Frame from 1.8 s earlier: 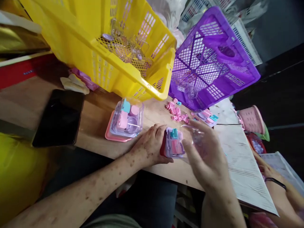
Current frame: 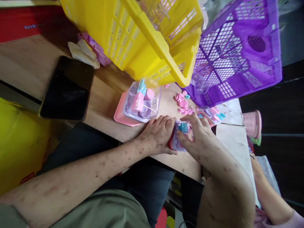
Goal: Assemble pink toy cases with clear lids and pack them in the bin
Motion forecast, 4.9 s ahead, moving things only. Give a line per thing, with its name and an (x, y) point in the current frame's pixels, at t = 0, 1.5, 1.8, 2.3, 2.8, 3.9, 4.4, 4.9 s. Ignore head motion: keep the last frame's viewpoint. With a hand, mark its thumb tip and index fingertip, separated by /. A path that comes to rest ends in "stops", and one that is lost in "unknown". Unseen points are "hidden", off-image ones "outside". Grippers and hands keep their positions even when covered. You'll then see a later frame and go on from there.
pink toy case with lilac top: (180, 136) (179, 135) (179, 135) (181, 135) (180, 133) (179, 135) (173, 136) (181, 152)
clear plastic lid: (184, 134) (183, 133) (183, 134) (186, 134) (184, 132) (185, 135) (184, 137) (197, 151)
left hand: (174, 153)/(177, 121) (179, 157)/(178, 123) (180, 158)/(178, 124) (179, 156)/(176, 121) (177, 156)/(177, 122) (177, 152)/(183, 120) (179, 129)/(182, 123) (182, 176)/(203, 134)
right hand: (180, 132)/(180, 121) (178, 132)/(178, 120) (178, 132)/(178, 120) (179, 134)/(180, 114) (177, 136)/(178, 120) (192, 118)/(182, 115) (197, 123)/(185, 118) (224, 136)/(198, 133)

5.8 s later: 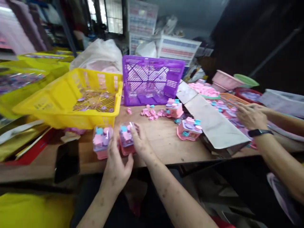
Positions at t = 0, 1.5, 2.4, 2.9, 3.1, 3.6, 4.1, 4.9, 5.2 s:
pink toy case with lilac top: (190, 129) (168, 148) (163, 145) (164, 145) (164, 146) (166, 144) stops
clear plastic lid: hidden (140, 97) (154, 120) (166, 142) (167, 143) (169, 140) stops
left hand: (132, 154)/(120, 134) (152, 150)/(154, 133) (165, 161)/(154, 132) (164, 160)/(153, 131) (165, 158)/(154, 131) (164, 158)/(149, 129) (166, 159)/(152, 131) stops
right hand: (131, 125)/(131, 123) (133, 93)/(137, 93) unknown

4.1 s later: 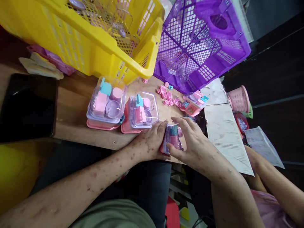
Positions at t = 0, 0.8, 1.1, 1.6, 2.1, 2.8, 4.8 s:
pink toy case with lilac top: (172, 139) (172, 141) (171, 140) (171, 140) (172, 141) (174, 140) (158, 116)
clear plastic lid: (177, 137) (175, 139) (173, 138) (173, 137) (177, 139) (177, 137) (163, 112)
right hand: (169, 143)/(169, 120) (169, 134)/(169, 120) (168, 134)/(169, 118) (167, 133)/(168, 120) (176, 110)/(171, 110) unknown

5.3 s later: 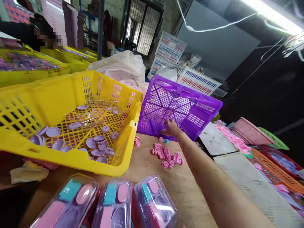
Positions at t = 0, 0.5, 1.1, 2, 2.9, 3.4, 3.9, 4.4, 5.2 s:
clear plastic lid: hidden (202, 150) outside outside outside outside outside outside outside
right hand: (161, 127)/(163, 123) (201, 147)/(193, 135) outside outside outside outside outside outside outside

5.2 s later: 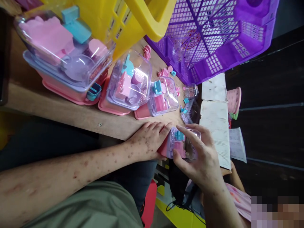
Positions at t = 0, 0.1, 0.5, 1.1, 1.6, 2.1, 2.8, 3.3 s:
clear plastic lid: (187, 143) (187, 143) (186, 144) (182, 142) (183, 143) (180, 143) (180, 143) (185, 144)
right hand: (175, 147)/(177, 126) (174, 147)/(176, 126) (175, 149)/(177, 128) (172, 146)/(175, 125) (174, 147)/(177, 128) (177, 140)/(176, 128) (176, 141)/(175, 129) (213, 122)/(201, 112)

